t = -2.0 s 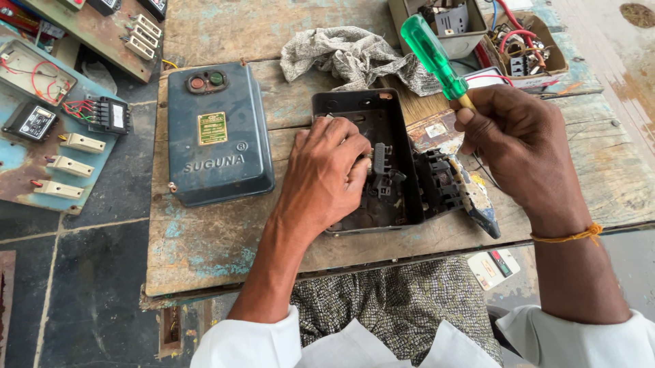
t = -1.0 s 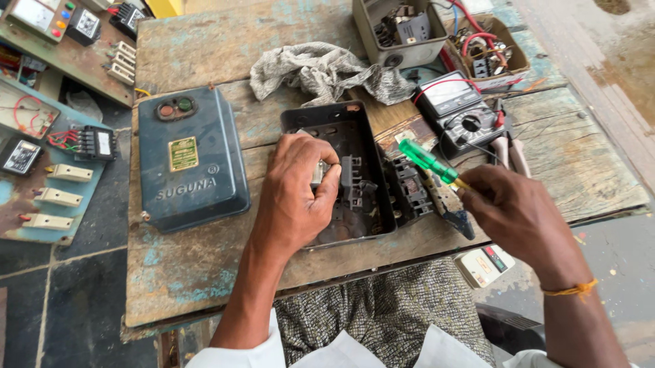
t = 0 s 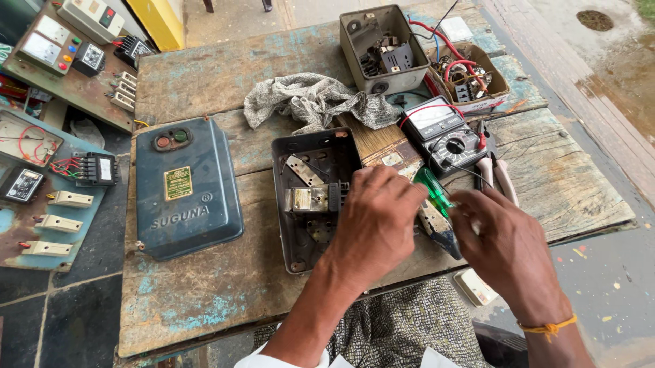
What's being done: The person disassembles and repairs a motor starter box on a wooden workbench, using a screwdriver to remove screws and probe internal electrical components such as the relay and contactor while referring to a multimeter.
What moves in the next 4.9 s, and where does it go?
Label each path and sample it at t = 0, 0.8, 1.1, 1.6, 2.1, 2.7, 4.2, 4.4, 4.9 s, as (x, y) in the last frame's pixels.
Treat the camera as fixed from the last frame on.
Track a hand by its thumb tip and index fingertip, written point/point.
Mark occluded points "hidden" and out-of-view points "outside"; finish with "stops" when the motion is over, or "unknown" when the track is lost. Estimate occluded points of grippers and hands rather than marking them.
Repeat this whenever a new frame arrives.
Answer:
grey contact carrier with metal armature: (316, 198) (324, 199) (321, 200) (301, 162) (278, 167) (310, 164) stops
metal core bracket with yellow tab: (321, 230) (321, 230) (321, 230) (321, 230) (317, 206) (349, 209) (333, 205) (318, 210) (257, 214)
round dark coil: hidden hidden hidden hidden hidden (348, 207) (344, 202) (327, 205) (277, 203)
left hand: (411, 202)/(421, 195) (316, 216)/(308, 168) (309, 217)/(310, 186) (305, 182)/(292, 158) (284, 177)/(278, 156) (314, 175)/(299, 155) (331, 204)/(332, 174) (336, 235)/(343, 194) (275, 224)/(298, 177)
right hand: (453, 216)/(455, 206) (405, 157)/(391, 154) (362, 180)/(359, 170) (346, 184)/(332, 126) (342, 210)/(352, 192) (384, 207)/(374, 194) (371, 196)/(355, 182) (361, 200)/(346, 187) (356, 196)/(351, 194)

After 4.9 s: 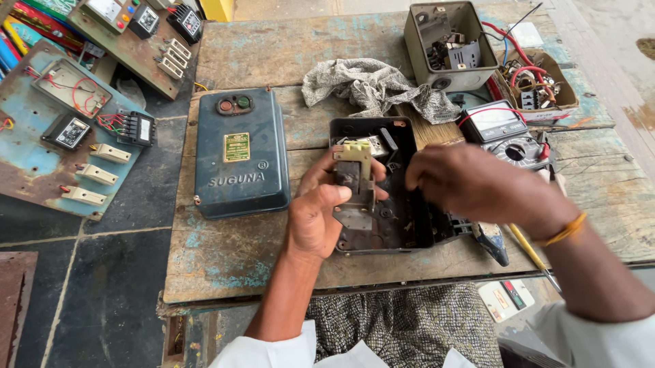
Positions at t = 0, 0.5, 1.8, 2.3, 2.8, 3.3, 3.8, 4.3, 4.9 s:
metal core bracket with yellow tab: (353, 179) (358, 178) (353, 181) (358, 184) (375, 187) (372, 188) (384, 191) stops
round dark coil: (348, 177) (355, 179) (350, 185) (356, 191) (372, 193) (369, 192) (368, 189) (376, 184) (383, 195)
black contact terminal block: (450, 223) (450, 223) (460, 204) (457, 199) (470, 185) stops
left hand: (346, 197)/(370, 155) (349, 200)/(355, 156) (351, 202)/(353, 153) (351, 208)/(366, 150) (357, 211)/(385, 154) (366, 204)/(378, 166) (373, 209)/(383, 165) (395, 208)/(388, 165) (364, 206)/(381, 161)
right hand: (418, 185)/(410, 182) (386, 220)/(390, 225) (445, 220)/(463, 176) (453, 215)/(467, 172) (423, 218)/(432, 181) (414, 204)/(413, 174) (397, 211)/(396, 171) (417, 210)/(415, 173) (390, 243)/(427, 185)

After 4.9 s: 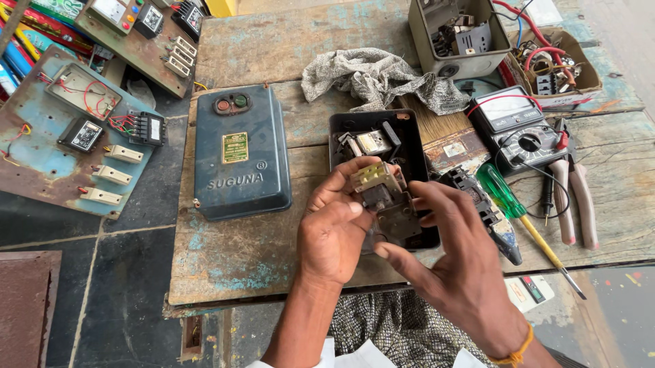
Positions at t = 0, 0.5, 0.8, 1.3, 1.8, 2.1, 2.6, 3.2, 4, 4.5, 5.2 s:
metal core bracket with yellow tab: (381, 191) (395, 179) (385, 177) (382, 175) (388, 175) (385, 176) (384, 176) (388, 183) (390, 180) (369, 181) (371, 177)
round dark coil: (376, 195) (390, 187) (384, 187) (384, 183) (388, 183) (387, 185) (386, 186) (393, 196) (388, 197) (389, 214) (390, 207)
left hand: (355, 208)/(373, 160) (391, 209)/(382, 159) (388, 200)/(373, 165) (379, 196)/(367, 165) (384, 203)/(374, 170) (382, 201)/(373, 180) (380, 202)/(368, 187) (366, 169)/(390, 159) (364, 164)/(381, 176) (393, 179)/(399, 175) (392, 177)/(395, 171)
right hand: (384, 245)/(420, 184) (423, 191)/(414, 173) (400, 203)/(397, 175) (392, 200)/(394, 169) (394, 197)/(392, 171) (392, 199)/(392, 171) (390, 200)/(387, 178) (407, 196)/(390, 174) (368, 218)/(382, 169) (364, 219)/(382, 169) (360, 207)/(378, 165)

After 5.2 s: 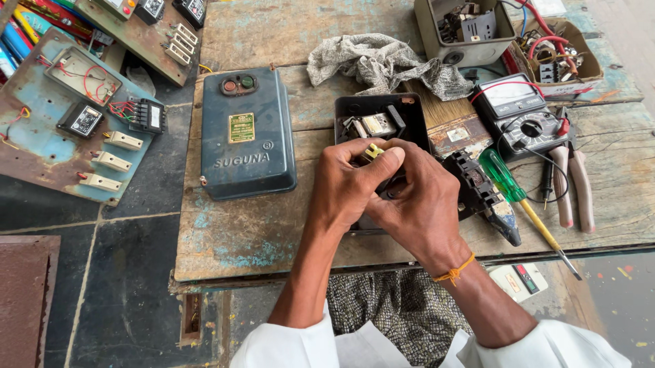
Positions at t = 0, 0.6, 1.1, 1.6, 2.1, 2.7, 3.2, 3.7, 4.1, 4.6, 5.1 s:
metal core bracket with yellow tab: (375, 155) (366, 155) (365, 157) (366, 155) (366, 152) (369, 152) (368, 149) (372, 152) (375, 151) (375, 144) (354, 159)
round dark coil: (392, 184) (384, 186) (384, 187) (385, 188) (385, 185) (390, 182) (388, 181) (392, 183) (398, 183) (412, 190) (403, 189)
left hand: (396, 154)/(398, 150) (387, 154)/(393, 155) (386, 157)/(391, 163) (387, 156)/(389, 168) (387, 155)/(390, 170) (389, 149)/(387, 170) (388, 147)/(387, 169) (394, 149)/(390, 169) (397, 149)/(390, 171) (395, 144)/(384, 168) (335, 115)/(363, 146)
right hand: (363, 185)/(381, 143) (358, 186)/(381, 145) (355, 191)/(376, 150) (354, 191)/(376, 152) (356, 191)/(382, 154) (360, 190)/(387, 155) (359, 184)/(393, 146) (367, 191)/(395, 153) (371, 190)/(403, 156) (386, 198)/(418, 165) (383, 206)/(411, 164)

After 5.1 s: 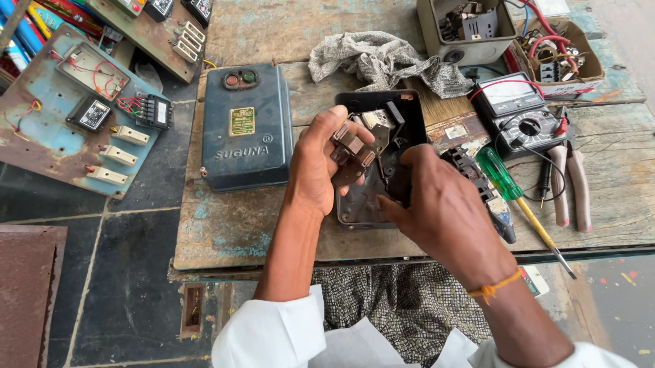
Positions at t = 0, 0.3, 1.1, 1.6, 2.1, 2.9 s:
metal core bracket with yellow tab: (352, 153) (351, 154) (387, 159) (392, 176) (394, 187) (405, 180)
black contact terminal block: (468, 175) (468, 175) (465, 175) (485, 174) (481, 157) (485, 154)
left hand: (334, 109)/(362, 141) (333, 118)/(359, 136) (388, 141)/(400, 150) (411, 159)/(397, 142) (414, 175)/(404, 171) (426, 163)/(423, 167)
right hand: (381, 200)/(409, 159) (364, 208)/(381, 179) (467, 198)/(490, 168) (496, 197)/(514, 166) (490, 176)/(507, 142) (500, 114)/(507, 104)

